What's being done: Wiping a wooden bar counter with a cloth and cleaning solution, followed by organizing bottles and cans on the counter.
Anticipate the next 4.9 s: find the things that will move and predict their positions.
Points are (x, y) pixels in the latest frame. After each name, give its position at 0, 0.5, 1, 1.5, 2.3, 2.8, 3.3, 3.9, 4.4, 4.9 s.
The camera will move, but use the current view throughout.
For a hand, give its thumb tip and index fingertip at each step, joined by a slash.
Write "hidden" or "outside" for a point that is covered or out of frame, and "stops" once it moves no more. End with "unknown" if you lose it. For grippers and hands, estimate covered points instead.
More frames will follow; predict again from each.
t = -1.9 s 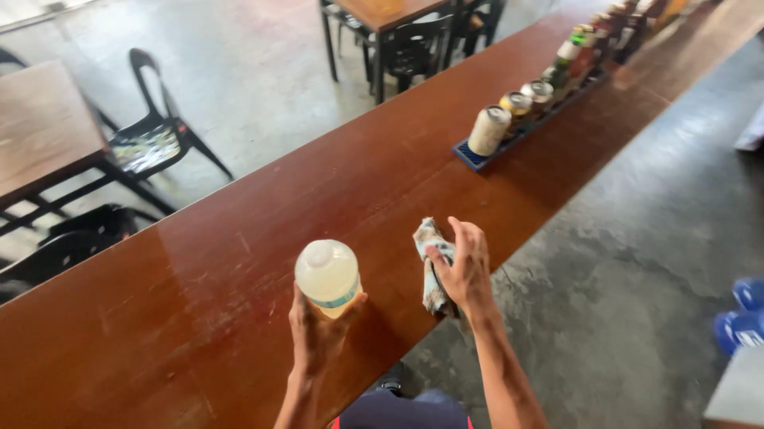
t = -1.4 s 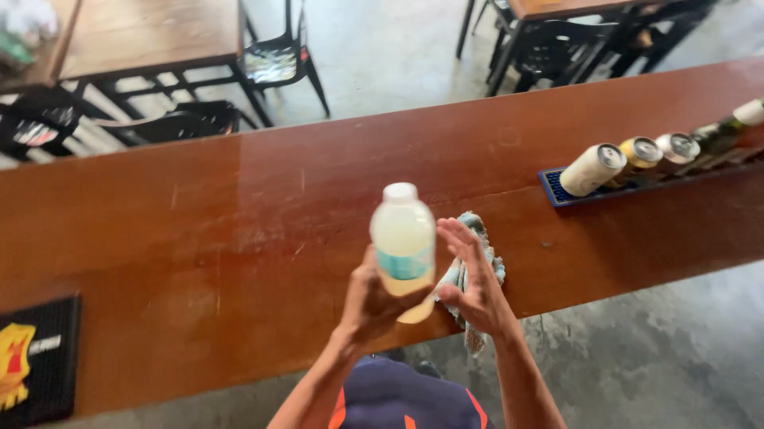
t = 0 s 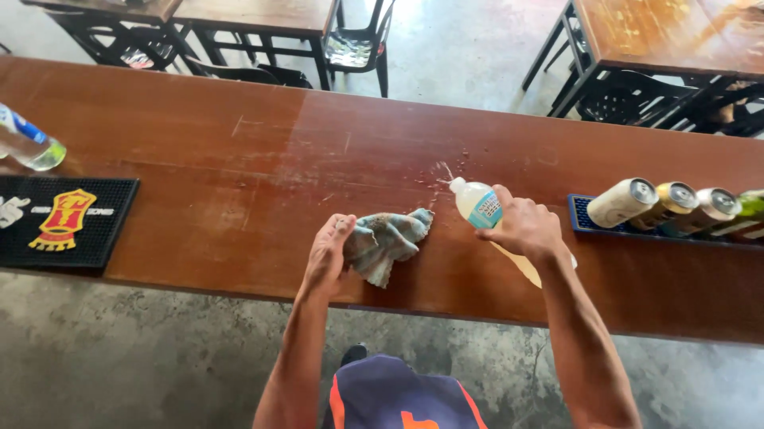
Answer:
plastic bottle of pale yellow cleaning solution: (501, 223) (404, 208) (344, 172) (241, 166) stops
blue-grey striped cloth: (387, 242) (347, 242) (327, 248) (311, 274) (401, 228) (413, 194) (427, 154) (428, 131) (429, 159) (433, 206)
left hand: (352, 218)/(355, 229) (339, 270)/(332, 240) (325, 260)/(312, 254) (314, 275)/(302, 267) (349, 216)/(355, 194) (411, 197)/(406, 160) (425, 157)/(420, 126) (424, 128)/(419, 104) (424, 163)/(420, 137) (426, 210)/(421, 179)
right hand: (480, 236)/(499, 189) (383, 223)/(388, 177) (325, 192)/(350, 133) (221, 191)/(242, 127) (454, 201)/(467, 180) (411, 189)/(424, 165) (425, 150)/(436, 128) (423, 123)/(435, 104) (422, 157)/(435, 135) (425, 205)/(436, 178)

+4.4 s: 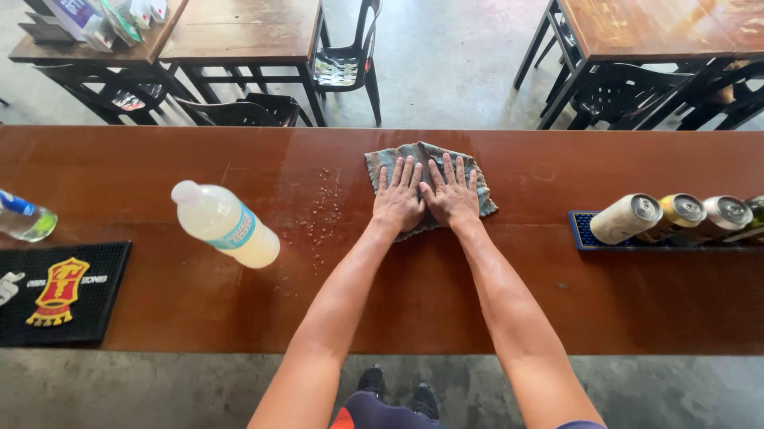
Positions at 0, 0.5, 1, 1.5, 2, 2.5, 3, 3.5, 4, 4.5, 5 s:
blue-grey striped cloth: (429, 186) (437, 235) (447, 283) (449, 300) (450, 266) (438, 201) (431, 150) (421, 149) (417, 194) (404, 268) (395, 302)
left hand: (423, 190)/(417, 163) (431, 241)/(422, 208) (441, 293)/(432, 257) (446, 320)/(435, 279) (446, 276)/(437, 240) (431, 201)/(422, 173) (427, 143)/(419, 119) (412, 147)/(404, 123) (410, 205)/(403, 174) (398, 286)/(391, 249) (382, 326)/(378, 286)
right hand: (421, 185)/(432, 160) (428, 236)/(437, 206) (438, 287)/(449, 250) (444, 309)/(452, 273) (444, 268)/(453, 234) (429, 194)/(438, 167) (426, 138)/(430, 118) (411, 142)/(417, 120) (411, 199)/(420, 170) (400, 277)/(411, 242) (384, 315)/(397, 275)

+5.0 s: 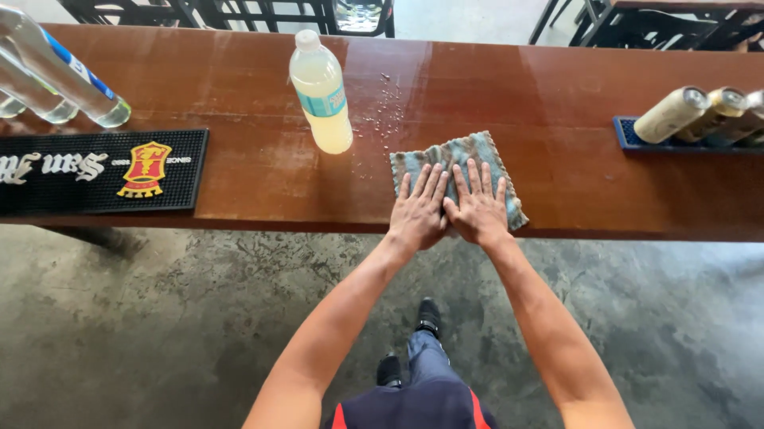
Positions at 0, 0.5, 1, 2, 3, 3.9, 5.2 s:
blue-grey striped cloth: (457, 185) (435, 144) (425, 75) (414, 76) (410, 168) (410, 97) (403, 124)
left hand: (447, 204)/(443, 169) (427, 142)/(417, 113) (420, 72)/(407, 47) (407, 78)/(392, 56) (402, 182)/(393, 153) (409, 94)/(389, 69) (397, 134)/(382, 106)
right hand: (445, 198)/(458, 163) (424, 137)/(431, 110) (418, 64)/(421, 43) (405, 74)/(410, 51) (400, 176)/(411, 145) (408, 88)/(411, 65) (395, 128)/(406, 103)

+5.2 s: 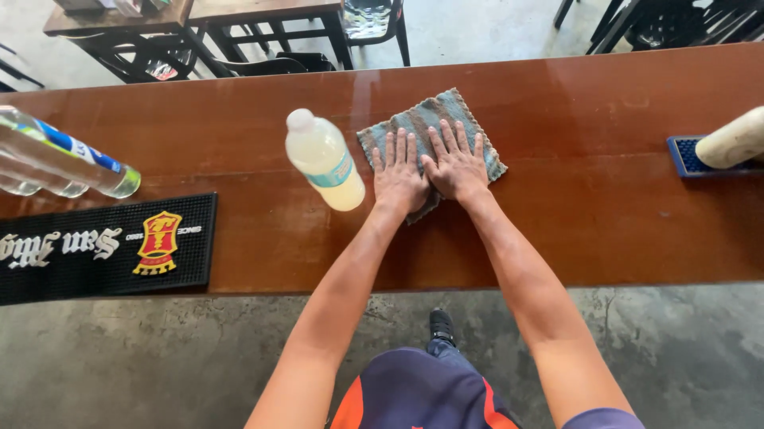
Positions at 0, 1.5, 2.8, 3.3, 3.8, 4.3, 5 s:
plastic bottle of pale yellow cleaning solution: (325, 161) (371, 227) (214, 165) stops
blue-grey striped cloth: (431, 150) (532, 208) (393, 209) (393, 190) (377, 117) (389, 95) (380, 118)
left hand: (426, 163)/(407, 133) (386, 225)/(378, 224) (319, 217)/(305, 202) (398, 195)/(379, 162) (381, 104)/(364, 79) (379, 58)/(367, 82) (382, 117)/(370, 93)
right hand: (422, 157)/(432, 126) (533, 209)/(556, 179) (361, 241)/(366, 192) (391, 209)/(382, 168) (369, 122)/(373, 85) (378, 80)/(384, 83) (376, 126)/(378, 91)

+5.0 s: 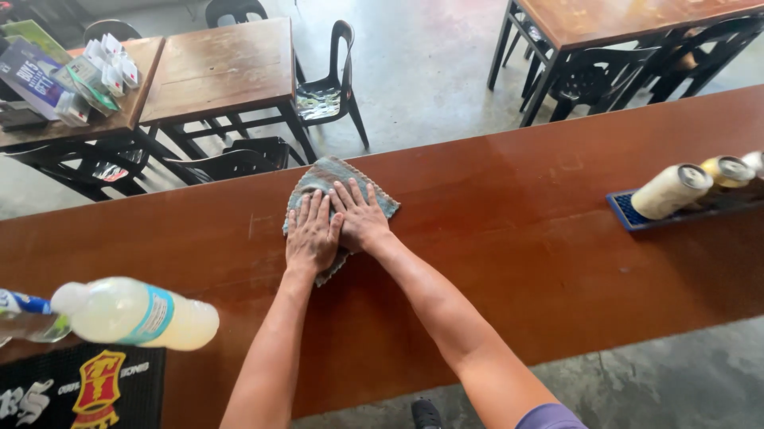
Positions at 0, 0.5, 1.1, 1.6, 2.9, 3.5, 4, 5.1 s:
blue-grey striped cloth: (338, 214) (357, 287) (363, 347) (327, 275) (314, 201) (334, 286) (343, 346) (673, 281)
left hand: (339, 216)/(324, 193) (362, 303)/(342, 270) (371, 381)/(337, 340) (325, 274)/(293, 248) (313, 198)/(293, 178) (337, 302)/(313, 270) (350, 377)/(323, 339) (719, 313)/(670, 265)
right hand: (334, 222)/(332, 188) (357, 303)/(353, 263) (367, 372)/(353, 330) (323, 284)/(312, 247) (313, 205)/(304, 173) (334, 301)/(325, 264) (341, 389)/(335, 336) (672, 314)/(665, 268)

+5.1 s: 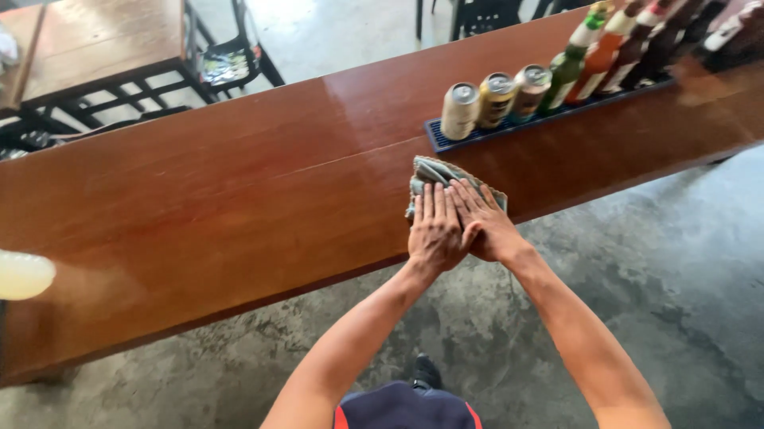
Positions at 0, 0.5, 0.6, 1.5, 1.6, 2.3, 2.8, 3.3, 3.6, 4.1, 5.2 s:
blue-grey striped cloth: (454, 200) (536, 180) (520, 182) (247, 259) (212, 270) (183, 273) (367, 218) (378, 182) (366, 143) (344, 90) (336, 104)
left hand: (480, 223)/(449, 186) (554, 221)/(528, 179) (536, 225)/(510, 184) (257, 306)/(222, 266) (222, 315)/(185, 280) (213, 323)/(169, 272) (378, 264)/(356, 208) (393, 214)/(360, 162) (379, 166)/(348, 124) (350, 102)/(321, 69) (345, 126)/(322, 92)
right hand: (461, 231)/(451, 190) (536, 219)/(534, 180) (517, 226)/(514, 187) (248, 314)/(227, 261) (214, 326)/(189, 273) (194, 316)/(176, 267) (365, 253)/(367, 206) (373, 192)/(374, 155) (359, 148)/(358, 118) (330, 85)/(330, 65) (336, 110)/(332, 86)

